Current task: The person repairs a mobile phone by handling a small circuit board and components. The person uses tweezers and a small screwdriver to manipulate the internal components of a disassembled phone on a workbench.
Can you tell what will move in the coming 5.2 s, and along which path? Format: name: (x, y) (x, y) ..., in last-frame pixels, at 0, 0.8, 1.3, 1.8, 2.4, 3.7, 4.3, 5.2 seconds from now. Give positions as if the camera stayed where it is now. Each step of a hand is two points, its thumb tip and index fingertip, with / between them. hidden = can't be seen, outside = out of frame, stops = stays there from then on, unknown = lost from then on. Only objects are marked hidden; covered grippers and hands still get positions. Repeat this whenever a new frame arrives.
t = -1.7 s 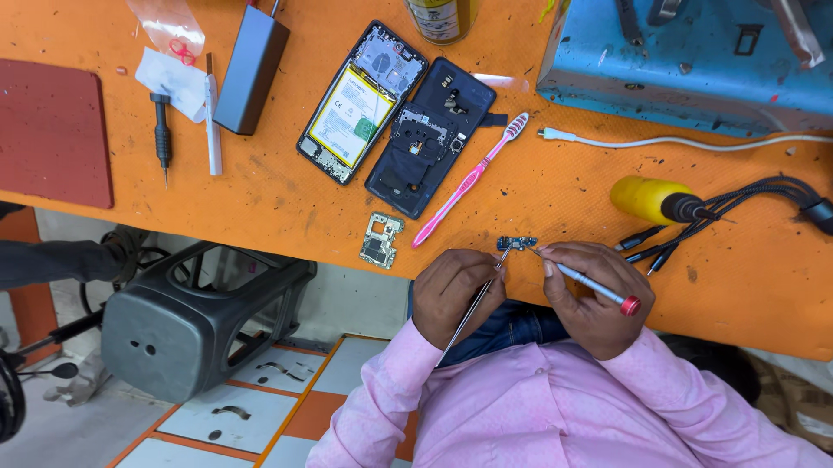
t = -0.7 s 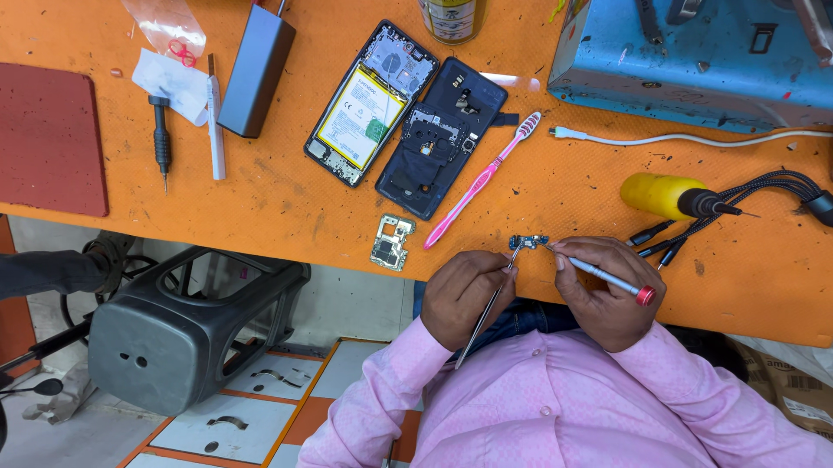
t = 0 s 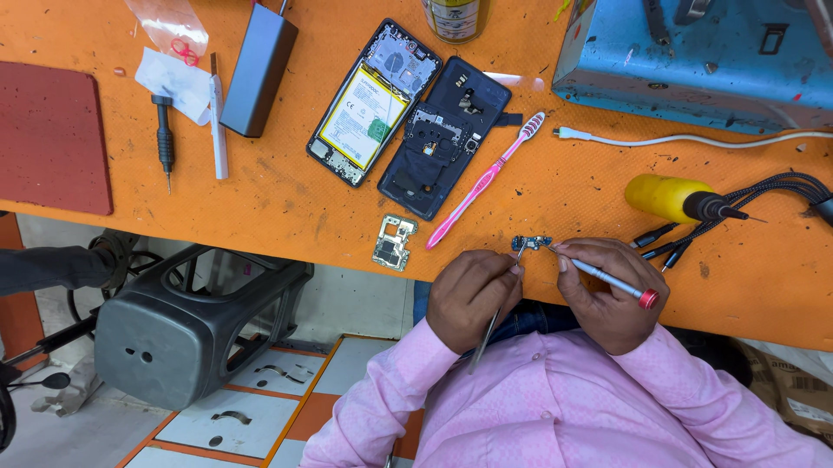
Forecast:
metal tweezers: (496, 309) (515, 267) (565, 203) (615, 187) stops
silver screwdriver with red cap: (605, 277) (638, 281) (601, 268) (615, 245) (596, 217) stops
small blue circuit board: (531, 242) (542, 232) (599, 175) (600, 171) (567, 185) stops
phone motherboard with metal shields: (394, 243) (394, 243) (394, 243) (394, 243) (401, 240) (530, 252) stops
left hand: (522, 276)/(513, 273) (526, 258)/(544, 236) (572, 208)/(591, 182) (580, 193)/(599, 144) (420, 254)/(381, 217) (503, 268)/(489, 231) (482, 248)/(485, 223) (248, 181)/(208, 162)
right hand: (561, 256)/(570, 249) (623, 280)/(591, 272) (593, 273)/(579, 289) (603, 265)/(624, 253) (584, 277)/(601, 253) (544, 272)/(540, 234) (544, 261)/(538, 246) (517, 275)/(524, 229)

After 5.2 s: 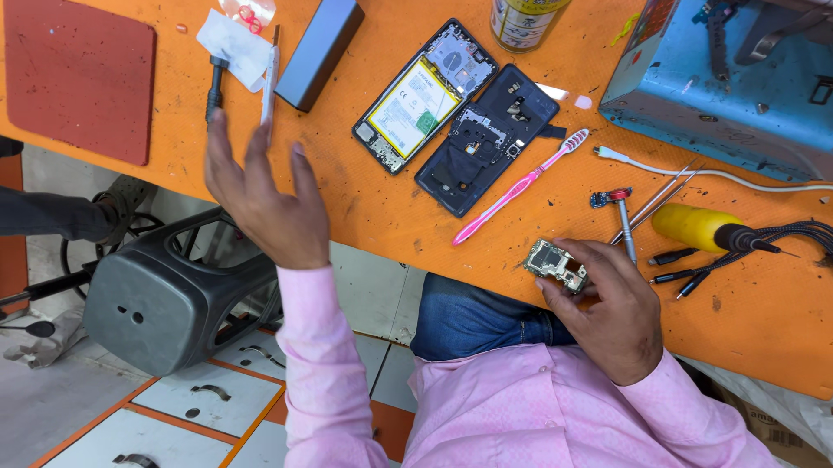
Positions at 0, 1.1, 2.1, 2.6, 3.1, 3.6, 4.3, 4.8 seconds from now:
black precision screwdriver: (215, 95) (200, 106) (518, 297) (514, 299) (506, 296) (497, 305) (330, 196) (338, 185)
left hand: (298, 151)/(267, 125) (217, 123)/(194, 107) (536, 289)/(526, 279) (536, 289)/(524, 280) (533, 287)/(516, 278) (526, 287)/(511, 285) (323, 196)/(323, 175) (529, 275)/(527, 244)
right hand: (544, 282)/(558, 239) (538, 287)/(555, 244) (547, 283)/(564, 252) (542, 280)/(567, 247) (537, 279)/(565, 244) (534, 277)/(561, 248) (540, 284)/(565, 247) (563, 281)/(567, 258)

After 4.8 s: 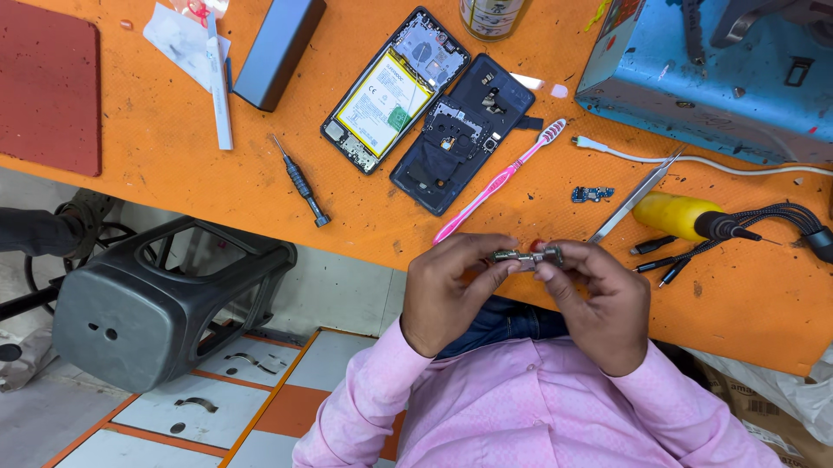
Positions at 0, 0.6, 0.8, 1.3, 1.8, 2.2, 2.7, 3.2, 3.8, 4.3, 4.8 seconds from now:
silver screwdriver with red cap: (601, 224) (596, 226) (599, 232) (603, 243) (603, 243) (603, 243) hidden hidden hidden hidden hidden
phone motherboard with metal shields: (527, 256) (518, 242) (509, 238) (500, 236) (500, 236) (492, 239) (508, 243) (508, 248) stops
pink toothbrush: (500, 181) (500, 181) (500, 181) (500, 180) (379, 174) (298, 122) stops
dark blue phone back cover: (462, 135) (462, 135) (462, 135) (462, 135) (462, 135) (462, 135) (463, 137) (456, 190) (454, 189) (451, 193) (455, 184)
small square camera module: (489, 146) (489, 146) (489, 146) (489, 146) (489, 146) (489, 146) (489, 146) (489, 146) (481, 198) (481, 203) (484, 205)
left hand: (511, 266)/(508, 234) (493, 247)/(491, 224) (486, 245)/(484, 225) (469, 221)/(463, 208) (382, 199)/(370, 202) (360, 169)/(331, 156) (458, 208)/(407, 153) (450, 255)/(405, 201) (461, 245)/(439, 204) (465, 236)/(453, 200) (477, 222)/(478, 185)
right hand: (545, 270)/(548, 246) (571, 254)/(579, 234) (581, 261)/(579, 246) (594, 274)/(586, 259) (533, 269)/(535, 244) (498, 269)/(500, 214) (512, 268)/(521, 219) (516, 257)/(524, 224) (495, 210)/(490, 188) (496, 212)/(498, 197) (500, 213)/(500, 205)

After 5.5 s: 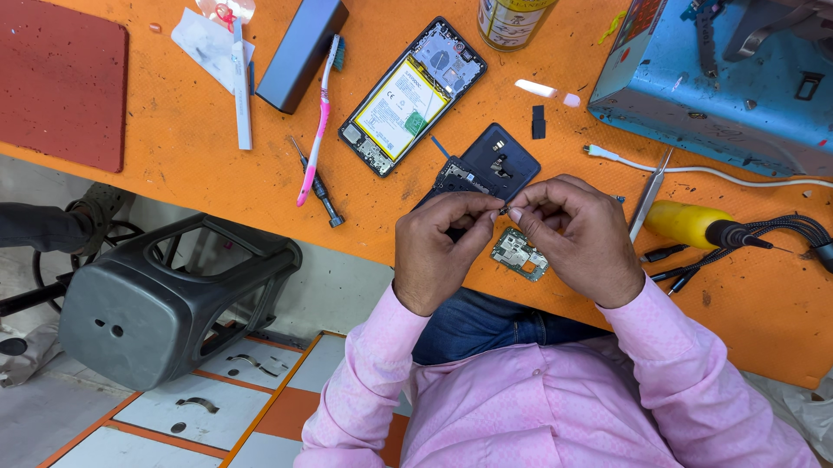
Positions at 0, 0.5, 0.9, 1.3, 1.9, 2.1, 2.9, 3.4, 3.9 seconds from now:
small square camera module: (504, 209) (514, 206) (507, 212) (500, 210) (485, 207) (489, 210) (502, 250) (507, 261) hidden
left hand: (491, 214)/(495, 202) (484, 204)/(495, 183) (501, 222)/(507, 198) (493, 220)/(500, 199) (481, 216)/(479, 196) (483, 220)/(481, 198) (495, 259)/(497, 240) (503, 271)/(504, 249) (515, 286)/(524, 263)
right hand: (515, 215)/(518, 208) (527, 215)/(529, 207) (520, 218)/(517, 210) (515, 215)/(508, 204) (512, 203)/(516, 186) (516, 206)/(513, 191) (533, 291)/(554, 242) (529, 277)/(541, 248) (547, 265)/(530, 246)

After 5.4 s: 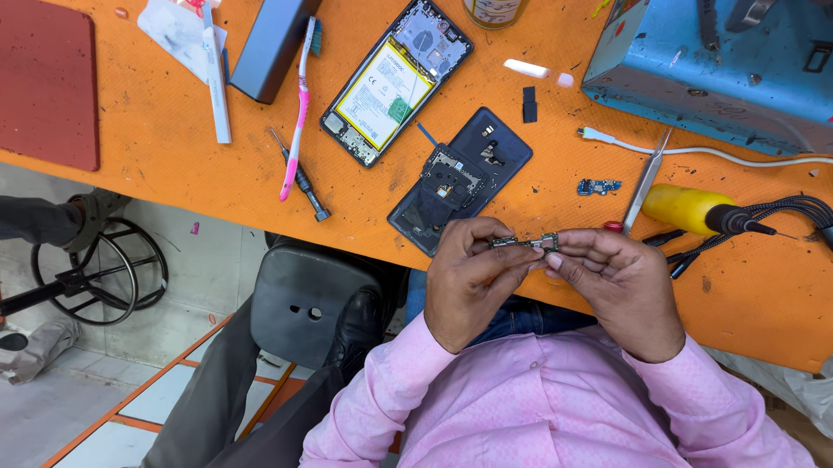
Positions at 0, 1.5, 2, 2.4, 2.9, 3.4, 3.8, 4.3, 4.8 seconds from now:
phone motherboard with metal shields: (526, 243) (522, 253) (520, 255) (529, 245) (527, 264) (527, 255) (539, 245) stops
small square camera module: hidden (540, 249) (539, 252) (544, 249) (529, 275) (525, 269) (533, 261) (537, 259) (540, 260)
left hand: (529, 268)/(532, 246) (525, 269)/(515, 231) (520, 269)/(517, 235) (518, 265)/(506, 213) (512, 256)/(511, 207) (497, 217)/(497, 188) (490, 134)/(485, 115) (485, 131)/(486, 117) (486, 152)/(485, 138)
right hand: (560, 262)/(555, 241) (561, 266)/(554, 246) (561, 261)/(555, 247) (566, 251)/(562, 237) (547, 274)/(531, 243) (550, 254)/(519, 245) (576, 235)/(530, 232) stops

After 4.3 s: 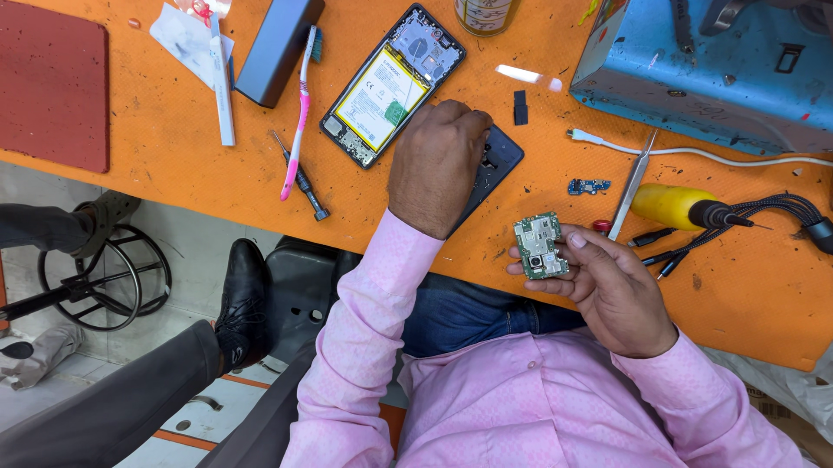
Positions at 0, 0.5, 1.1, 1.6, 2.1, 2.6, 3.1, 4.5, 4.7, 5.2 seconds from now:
phone motherboard with metal shields: (541, 246) (543, 246) (545, 242) (547, 239) (547, 241) (542, 238) (545, 244) (540, 245) (536, 247) (555, 229)
small square camera module: (535, 261) (538, 261) (548, 258) hidden hidden hidden hidden hidden hidden (572, 226)
left hand: (483, 135)/(484, 122) (483, 155)/(482, 142) (508, 240)/(516, 223) (510, 248)/(517, 225) (512, 248)/(509, 222) (511, 248)/(505, 221) (512, 251)/(499, 220) (510, 259)/(498, 226) (509, 258)/(494, 221) (491, 220)/(476, 203)
right hand: (580, 236)/(534, 233) (578, 239)/(534, 232) (573, 240)/(537, 230) (550, 256)/(534, 236) (536, 260)/(540, 226) (530, 255)/(538, 221) (536, 262)/(545, 228) (533, 265)/(544, 221) (531, 266)/(543, 222) (562, 241)/(557, 229)

